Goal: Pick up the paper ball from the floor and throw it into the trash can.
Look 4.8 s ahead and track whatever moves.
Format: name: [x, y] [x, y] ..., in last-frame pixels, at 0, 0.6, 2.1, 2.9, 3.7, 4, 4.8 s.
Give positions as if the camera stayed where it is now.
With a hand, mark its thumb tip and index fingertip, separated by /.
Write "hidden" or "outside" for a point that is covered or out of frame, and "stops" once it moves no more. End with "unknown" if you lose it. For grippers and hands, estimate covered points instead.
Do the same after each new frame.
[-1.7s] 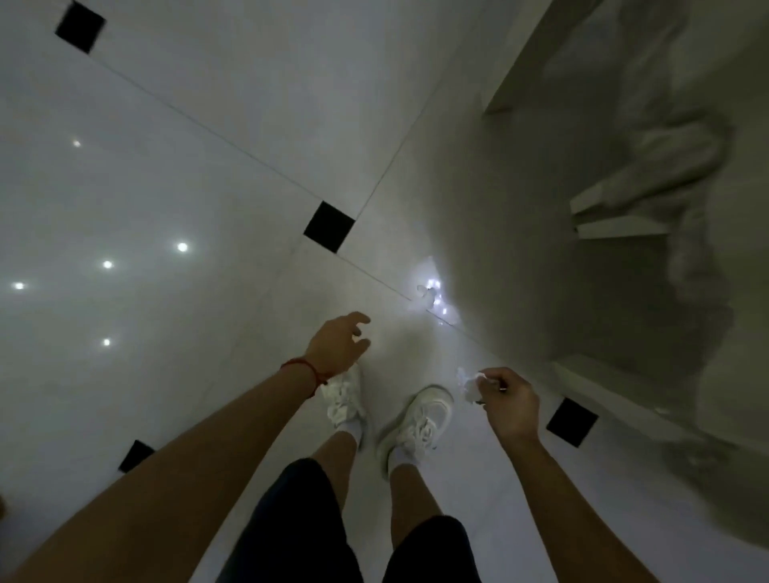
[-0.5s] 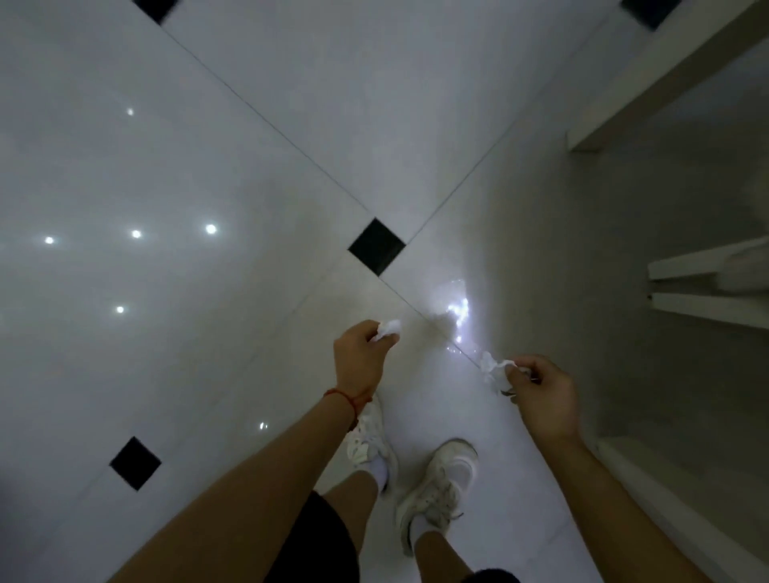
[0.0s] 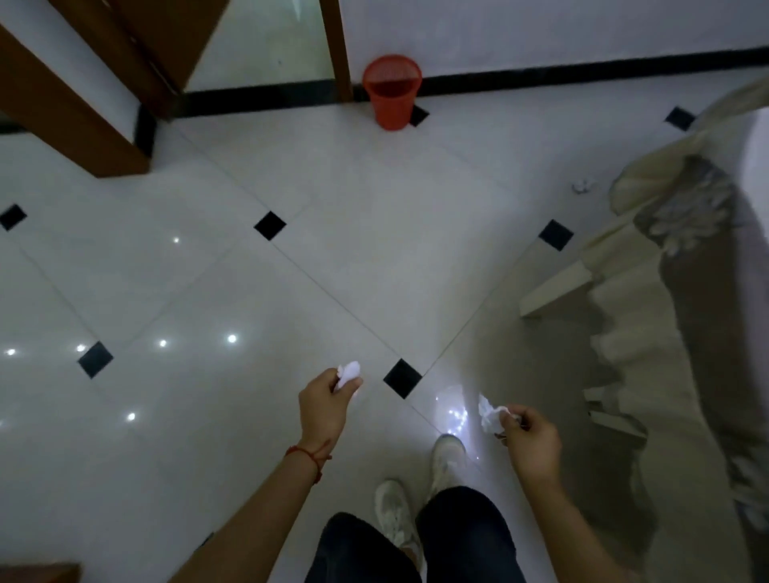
crumpled white paper ball: [491, 416] [472, 152] outside outside hidden hidden hidden
small white paper wad: [348, 373] [308, 156] outside outside hidden hidden hidden
left hand: [357, 376]/[345, 398] [320, 166]/[316, 193] outside outside/[373, 11] outside outside outside
right hand: [501, 410]/[497, 411] [483, 166]/[482, 165] outside [413, 21]/[416, 37] [537, 16]/[535, 32] [581, 33]/[577, 50] [660, 58]/[651, 71]

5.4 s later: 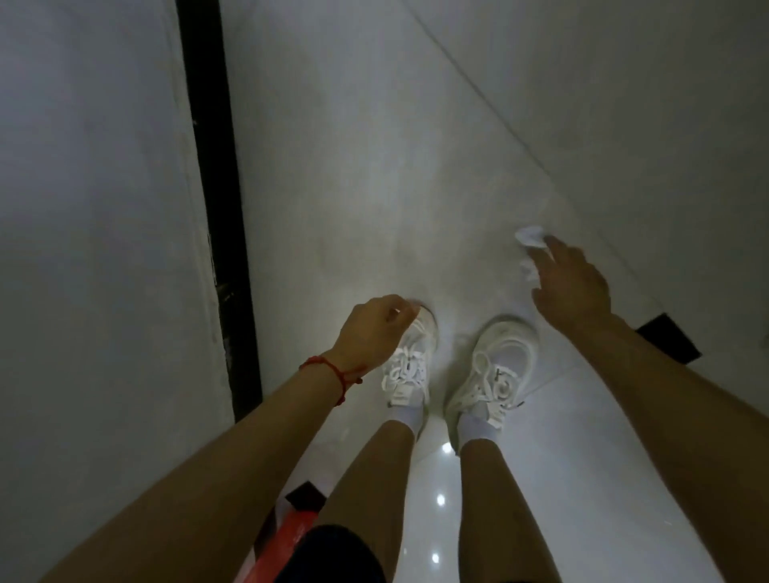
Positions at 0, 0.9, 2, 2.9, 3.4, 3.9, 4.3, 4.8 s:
large crumpled white paper ball: [531, 250] [552, 272] hidden hidden hidden hidden hidden hidden
left hand: [412, 301]/[410, 311] [426, 269]/[427, 281] unknown
right hand: [543, 286]/[533, 246] [555, 270]/[553, 265] unknown

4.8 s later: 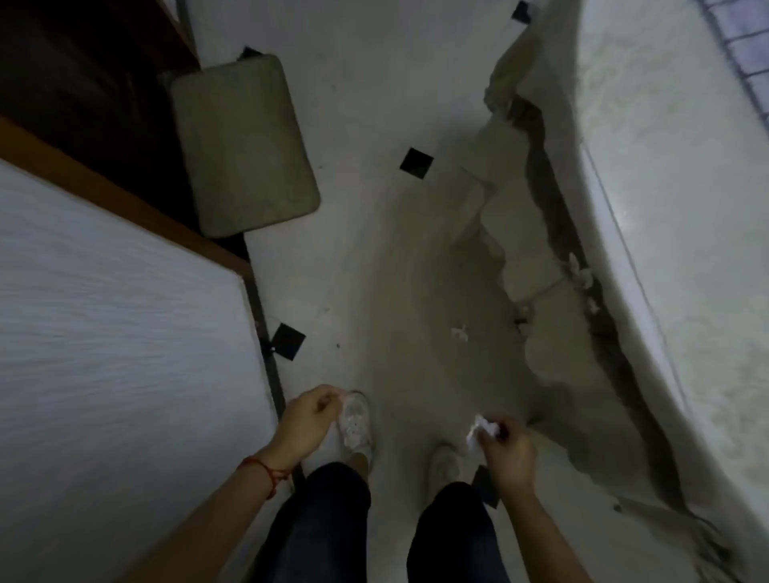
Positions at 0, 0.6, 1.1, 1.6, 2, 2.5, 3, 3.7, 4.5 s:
large crumpled white paper ball: [482, 432] [470, 375] [478, 375] [460, 378] [455, 387] [489, 472] outside outside outside
tiny white paper scrap: [459, 332] [459, 332] [466, 333] [430, 358] [401, 370] [394, 415] [554, 578] outside outside
left hand: [341, 395]/[350, 398] [423, 346]/[422, 340] [460, 347]/[465, 348] [429, 359]/[429, 361] [400, 372]/[402, 371] [397, 421]/[399, 420] outside outside outside
right hand: [480, 425]/[476, 441] [464, 372]/[469, 368] [474, 371]/[478, 367] [457, 374]/[459, 371] [450, 380]/[453, 377] [486, 462]/[481, 466] outside outside outside

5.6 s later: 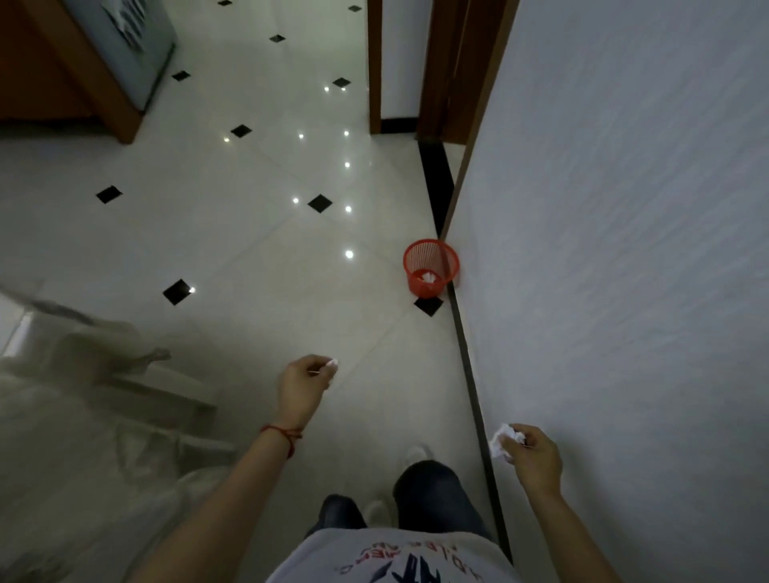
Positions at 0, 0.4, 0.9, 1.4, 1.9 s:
large crumpled white paper ball: [506, 441] [479, 283] [466, 197] [453, 211] [438, 245]
tiny white paper scrap: [330, 364] [348, 255] [367, 176] [405, 181] [421, 238]
left hand: [335, 362]/[336, 369] [351, 254]/[353, 259] [371, 175]/[371, 178] [409, 179]/[407, 184] [422, 234]/[420, 239]
right hand: [500, 437]/[502, 432] [477, 280]/[477, 279] [464, 192]/[464, 197] [452, 205]/[454, 211] [438, 241]/[439, 245]

